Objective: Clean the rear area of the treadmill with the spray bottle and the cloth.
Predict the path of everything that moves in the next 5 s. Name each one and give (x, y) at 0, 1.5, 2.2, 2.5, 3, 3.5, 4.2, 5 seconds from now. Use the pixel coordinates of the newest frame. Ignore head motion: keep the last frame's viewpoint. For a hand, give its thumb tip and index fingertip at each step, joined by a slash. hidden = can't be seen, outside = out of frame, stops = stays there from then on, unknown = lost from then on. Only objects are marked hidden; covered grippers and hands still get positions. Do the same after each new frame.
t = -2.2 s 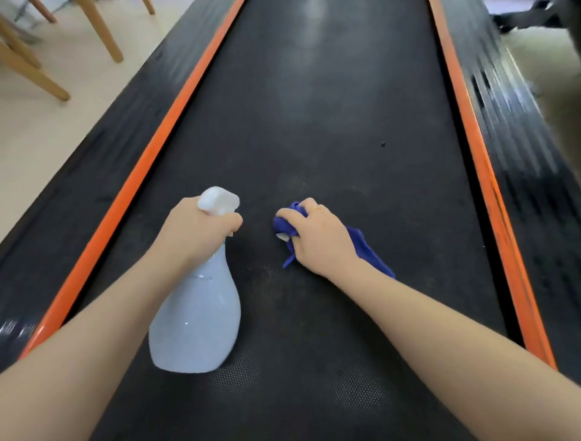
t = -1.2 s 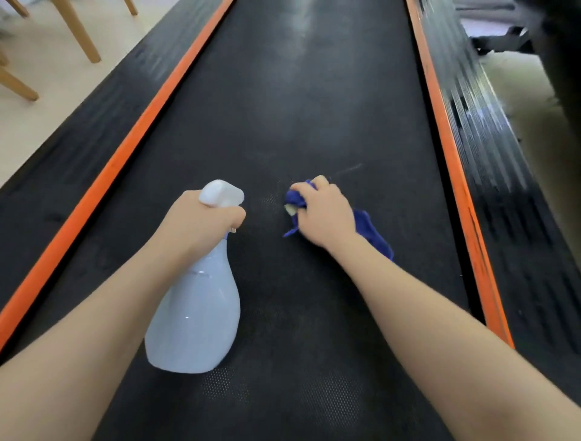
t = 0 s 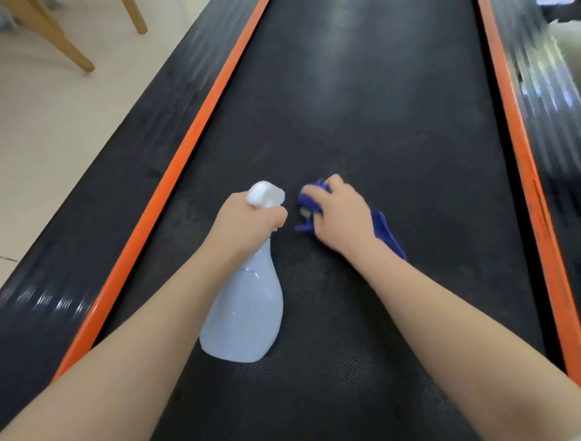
pale blue spray bottle: (247, 284) (353, 309) (192, 371) (126, 379) (157, 371) (68, 410) (45, 371) (29, 389)
dark blue cloth: (345, 219) (478, 290) (302, 300) (270, 269) (293, 267) (271, 275) (213, 238) (201, 256)
left hand: (283, 217)/(279, 214) (413, 255)/(398, 248) (239, 295)/(243, 271) (146, 302)/(159, 272) (182, 276)/(188, 280) (98, 300)/(112, 289) (49, 281)/(52, 282) (12, 310)/(38, 291)
right hand: (315, 208)/(309, 197) (452, 272)/(451, 249) (244, 315)/(233, 288) (217, 273)/(206, 247) (277, 237)/(280, 219) (241, 262)/(236, 241) (177, 234)/(168, 219) (175, 248)/(163, 237)

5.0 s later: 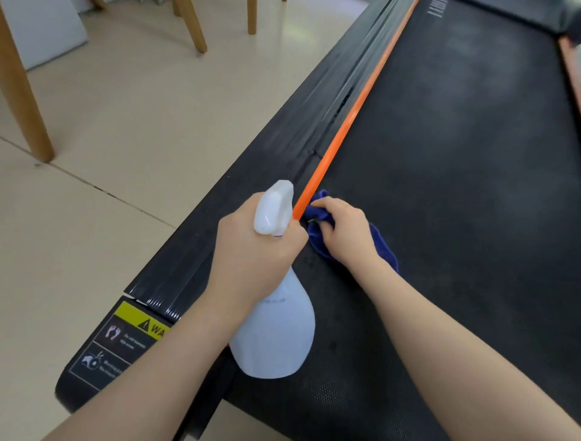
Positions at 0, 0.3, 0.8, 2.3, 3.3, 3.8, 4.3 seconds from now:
pale blue spray bottle: (272, 296) (273, 299) (274, 298) (423, 389) (272, 281) (275, 284) (284, 294)
dark blue cloth: (345, 235) (330, 281) (345, 274) (569, 367) (347, 208) (357, 229) (359, 259)
left hand: (289, 225)/(278, 219) (295, 226)/(287, 221) (291, 227)/(279, 222) (470, 307)/(447, 301) (287, 205)/(277, 198) (292, 210)/(282, 206) (306, 231)/(290, 203)
right hand: (323, 221)/(312, 209) (323, 267)/(303, 252) (349, 268)/(335, 247) (558, 326)/(557, 306) (335, 198)/(327, 191) (326, 210)/(317, 202) (312, 265)/(299, 257)

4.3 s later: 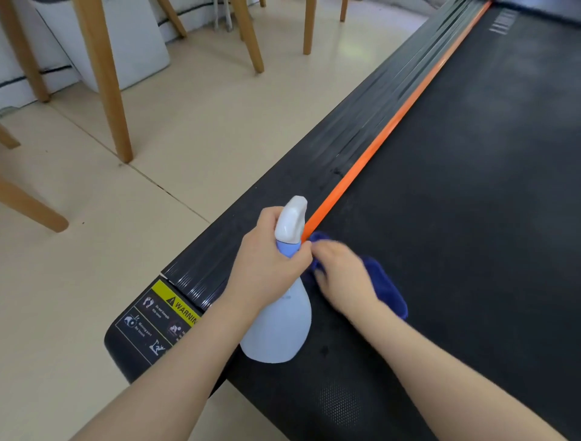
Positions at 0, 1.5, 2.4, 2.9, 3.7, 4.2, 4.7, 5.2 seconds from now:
pale blue spray bottle: (280, 293) (270, 309) outside outside (449, 406) (470, 415) (548, 438) outside
dark blue cloth: (363, 275) (353, 295) outside outside (507, 355) (529, 422) outside outside
left hand: (306, 241)/(296, 215) (302, 269)/(293, 241) (446, 408)/(423, 354) outside (478, 332)/(459, 317) (510, 355)/(507, 349) outside outside
right hand: (319, 273)/(307, 264) (326, 286)/(317, 269) (532, 428)/(510, 390) outside (494, 334)/(482, 314) (507, 402)/(465, 367) outside/(559, 396) outside

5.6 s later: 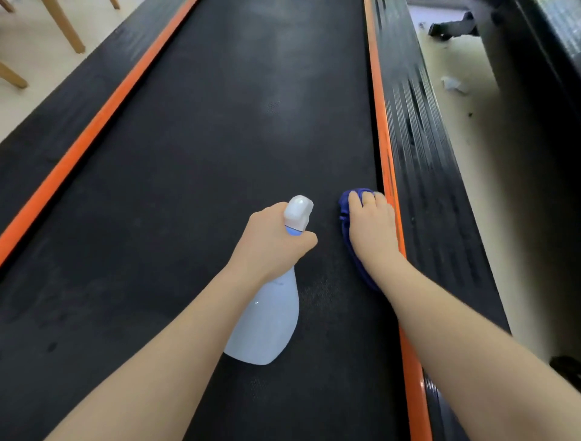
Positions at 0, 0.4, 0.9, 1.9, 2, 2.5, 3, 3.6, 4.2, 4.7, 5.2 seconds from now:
pale blue spray bottle: (271, 293) (270, 292) (272, 295) (225, 316) (214, 319) (147, 358) (143, 358) (31, 389) outside outside outside
dark blue cloth: (356, 235) (362, 250) (369, 270) (330, 308) (324, 311) (302, 280) (324, 269) (195, 291) (109, 261) (146, 361) (224, 421)
left hand: (301, 234)/(289, 230) (299, 233)/(288, 230) (305, 237)/(292, 233) (251, 249)/(252, 235) (238, 251)/(239, 243) (164, 280)/(170, 269) (163, 282)/(171, 266) (55, 297)/(64, 278) outside outside outside
right hand: (362, 212)/(360, 204) (381, 223)/(375, 222) (376, 253)/(372, 246) (304, 309)/(283, 285) (298, 312)/(274, 292) (284, 280)/(266, 252) (312, 263)/(302, 235) (164, 284)/(144, 258) (76, 256)/(69, 230) (142, 353)/(137, 314) (235, 397)/(207, 361)

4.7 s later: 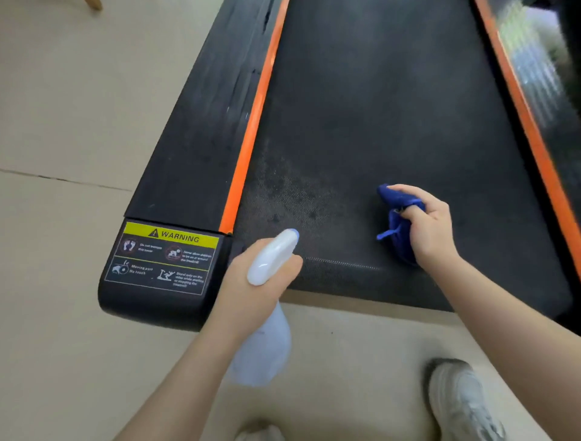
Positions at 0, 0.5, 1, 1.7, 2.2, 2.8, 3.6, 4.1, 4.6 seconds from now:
pale blue spray bottle: (263, 314) (361, 334) (262, 345) (241, 264) (248, 280) (243, 284) (245, 288) (260, 283) (254, 279)
dark blue cloth: (402, 223) (476, 259) (403, 257) (304, 204) (300, 197) (305, 204) (314, 237) (331, 239) (296, 202)
left hand: (296, 256)/(295, 259) (402, 285)/(385, 293) (289, 271)/(277, 278) (233, 202)/(211, 213) (244, 220)/(236, 226) (241, 222)/(236, 225) (247, 228)/(241, 225) (272, 226)/(262, 233) (263, 218)/(259, 212)
right hand: (404, 216)/(385, 192) (482, 244)/(464, 218) (399, 232)/(375, 214) (280, 197)/(257, 183) (269, 188)/(250, 176) (284, 198)/(268, 188) (298, 228)/(276, 213) (318, 223)/(297, 207) (280, 174)/(268, 156)

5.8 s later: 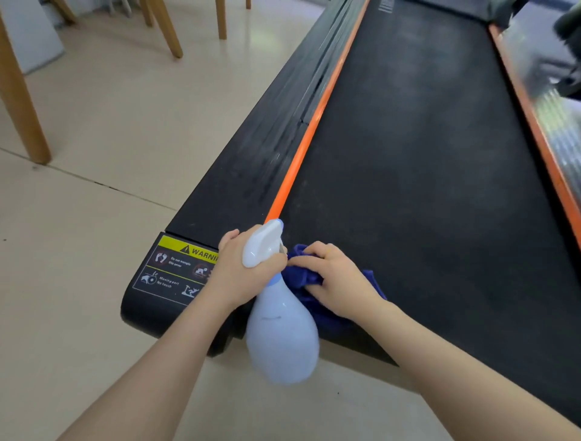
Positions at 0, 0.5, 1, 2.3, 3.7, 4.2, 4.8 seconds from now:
pale blue spray bottle: (276, 309) (310, 334) (319, 326) (289, 310) (465, 384) outside (555, 377)
dark blue cloth: (325, 286) (376, 278) (423, 275) (345, 238) (491, 317) outside (548, 347)
left hand: (284, 254)/(286, 249) (329, 286)/(341, 266) (340, 278)/(341, 279) (305, 261)/(311, 245) (497, 324)/(481, 327) outside outside/(545, 311)
right hand: (309, 281)/(290, 263) (366, 253)/(357, 233) (420, 254)/(410, 234) (336, 204)/(336, 190) (496, 273)/(488, 257) outside (524, 345)/(504, 322)

